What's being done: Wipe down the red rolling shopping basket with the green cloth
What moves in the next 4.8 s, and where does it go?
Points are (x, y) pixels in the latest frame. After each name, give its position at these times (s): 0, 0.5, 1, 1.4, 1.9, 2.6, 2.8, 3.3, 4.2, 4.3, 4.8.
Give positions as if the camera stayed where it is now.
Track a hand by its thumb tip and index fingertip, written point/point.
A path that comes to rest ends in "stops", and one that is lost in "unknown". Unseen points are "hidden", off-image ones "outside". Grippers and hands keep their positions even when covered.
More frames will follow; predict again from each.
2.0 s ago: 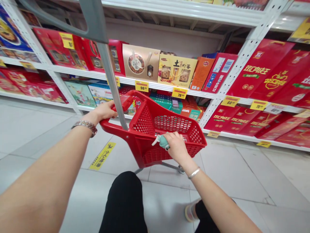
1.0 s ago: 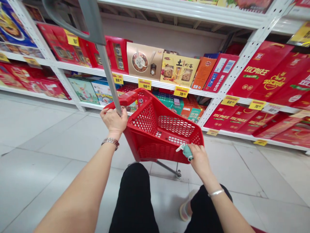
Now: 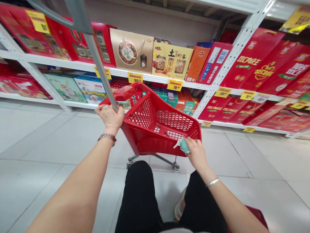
red rolling shopping basket: (156, 126) (163, 122) (159, 123) (154, 122) (162, 122) stops
green cloth: (184, 146) (184, 135) (163, 135) (194, 141) (139, 129) (159, 135) (171, 138) (174, 135) (190, 141) (197, 142) (151, 134)
left hand: (119, 107)/(120, 111) (132, 104)/(131, 106) (125, 105)/(124, 108) (119, 109)/(119, 112) (130, 111)/(128, 116) (133, 112)/(131, 117) (132, 112)/(130, 117) (132, 112)/(130, 115) (131, 112)/(128, 117) stops
right hand: (190, 148)/(183, 140) (191, 140)/(184, 130) (169, 139)/(162, 130) (199, 146)/(194, 137) (142, 131)/(137, 124) (163, 138)/(158, 131) (174, 142)/(169, 136) (180, 139)/(173, 133) (196, 145)/(189, 137) (203, 146)/(196, 136) (160, 137)/(152, 129)

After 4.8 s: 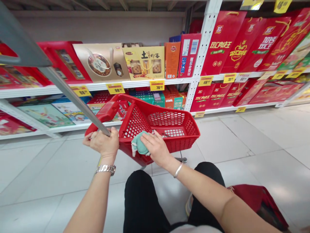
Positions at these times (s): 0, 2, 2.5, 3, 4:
green cloth: (140, 144) (168, 168) (166, 160) (176, 148) (160, 160)
right hand: (150, 144)/(140, 138) (175, 170)/(167, 166) (173, 162)/(164, 156) (181, 151)/(173, 146) (164, 163)/(157, 160)

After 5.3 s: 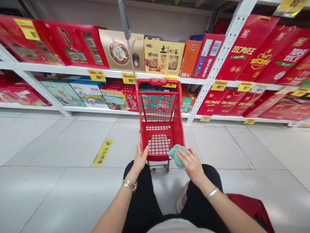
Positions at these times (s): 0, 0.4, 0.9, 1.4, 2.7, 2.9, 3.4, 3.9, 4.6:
red rolling shopping basket: (160, 123) (161, 122) (159, 123) (158, 122) (150, 129) (153, 129) (157, 126) (163, 127) (172, 127)
green cloth: (177, 155) (169, 153) (167, 157) (166, 153) (158, 158) (165, 147) (167, 143) (163, 145) (151, 149)
left hand: (147, 145)/(142, 140) (149, 146)/(144, 140) (149, 146)/(144, 141) (148, 146)/(144, 141) (125, 149)/(127, 145) (127, 147)/(129, 143) (142, 147)/(126, 145) unknown
right hand: (182, 159)/(175, 153) (176, 157)/(168, 150) (173, 161)/(166, 156) (174, 156)/(165, 150) (157, 157)/(156, 155) (166, 146)/(162, 143) (168, 142)/(163, 140) (169, 144)/(162, 140) (157, 157)/(148, 147)

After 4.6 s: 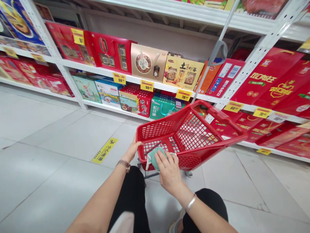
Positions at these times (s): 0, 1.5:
green cloth: (156, 158) (189, 147)
right hand: (159, 168)/(154, 154) (196, 155)/(187, 143)

